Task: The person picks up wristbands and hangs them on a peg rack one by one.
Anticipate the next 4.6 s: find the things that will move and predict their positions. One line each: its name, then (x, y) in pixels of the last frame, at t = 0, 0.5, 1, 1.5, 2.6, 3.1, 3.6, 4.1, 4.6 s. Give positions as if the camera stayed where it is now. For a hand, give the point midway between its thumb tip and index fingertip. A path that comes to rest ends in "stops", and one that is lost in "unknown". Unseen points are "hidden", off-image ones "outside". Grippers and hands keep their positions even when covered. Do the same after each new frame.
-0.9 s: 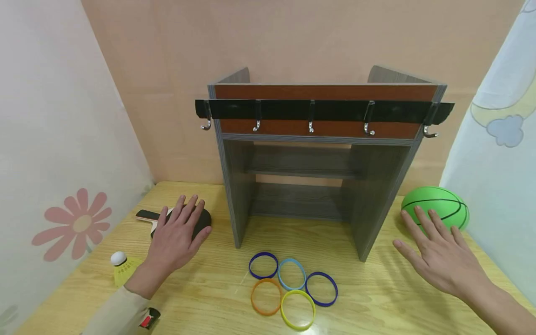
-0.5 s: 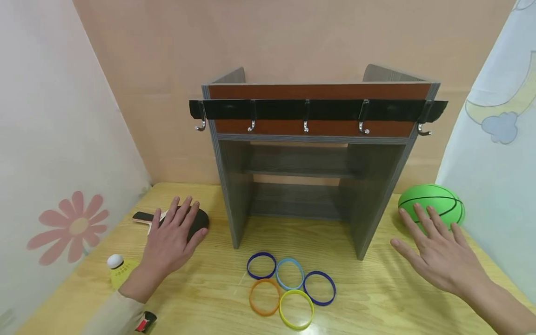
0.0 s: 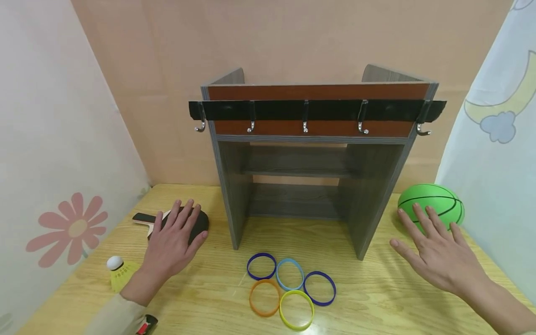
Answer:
dark blue wristband: (319, 288) (319, 288) (319, 288) (322, 287) (250, 182) (220, 148) (211, 141) (210, 144) (201, 146)
left hand: (204, 222) (213, 216) (224, 197) (224, 190) stops
right hand: (406, 228) (381, 253) (335, 281) (335, 279) (276, 192) (244, 162) (233, 154) (230, 157) (239, 168)

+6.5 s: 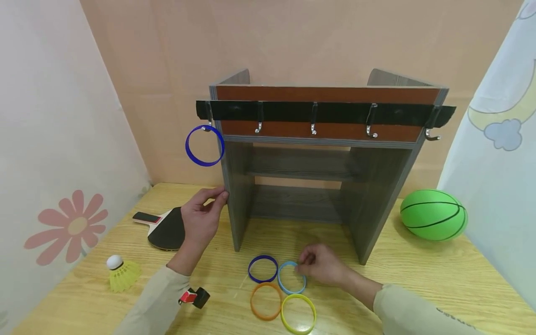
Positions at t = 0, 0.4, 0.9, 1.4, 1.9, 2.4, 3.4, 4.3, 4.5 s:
light blue wristband: (292, 277) (293, 277) (302, 274) (307, 259) (300, 238) (292, 211) (263, 154) (264, 142) (263, 145)
right hand: (302, 272) (304, 272) (315, 268) (324, 260) (322, 243) (315, 217) (292, 161) (287, 152) (286, 157)

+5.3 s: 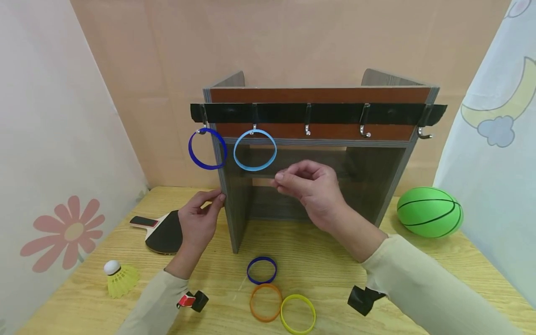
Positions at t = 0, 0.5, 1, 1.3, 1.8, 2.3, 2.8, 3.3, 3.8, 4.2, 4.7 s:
yellow wristband: (297, 315) (297, 315) (297, 315) (297, 315) (297, 315) (299, 315) (301, 310) (302, 300) (307, 304) (322, 303) (318, 267)
right hand: (285, 176) (305, 217) (321, 272) (319, 293) (313, 299) (311, 305) (312, 302) (315, 298) (323, 297) (334, 293) (342, 264)

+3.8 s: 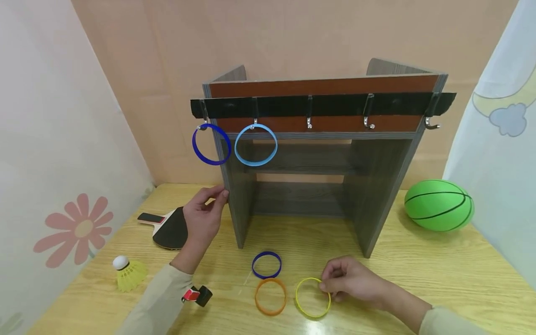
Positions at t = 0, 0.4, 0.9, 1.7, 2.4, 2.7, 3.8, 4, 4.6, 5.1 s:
yellow wristband: (312, 298) (327, 297) (322, 262) (322, 172) (315, 139) (310, 140) (307, 146) stops
right hand: (328, 291) (339, 288) (347, 258) (350, 186) (339, 155) (334, 155) (324, 183) (316, 202) (297, 258) (292, 285)

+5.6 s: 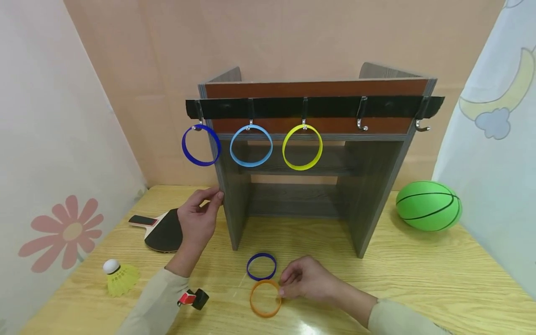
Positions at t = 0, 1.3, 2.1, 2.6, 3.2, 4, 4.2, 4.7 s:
orange wristband: (265, 298) (267, 300) (280, 307) (291, 302) (300, 269) (334, 191) (347, 175) (363, 148)
right hand: (284, 293) (282, 298) (296, 301) (312, 296) (328, 273) (361, 210) (372, 196) (385, 174)

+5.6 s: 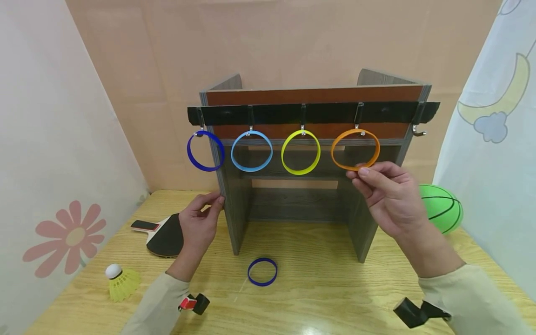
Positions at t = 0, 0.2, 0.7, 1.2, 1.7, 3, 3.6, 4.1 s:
dark blue wristband: (262, 272) (262, 272) (262, 272) (262, 272) (262, 272) (262, 272) (276, 275) (294, 263)
right hand: (372, 171) (369, 172) (353, 194) (310, 234) (286, 268) (277, 274) (290, 272) (315, 264)

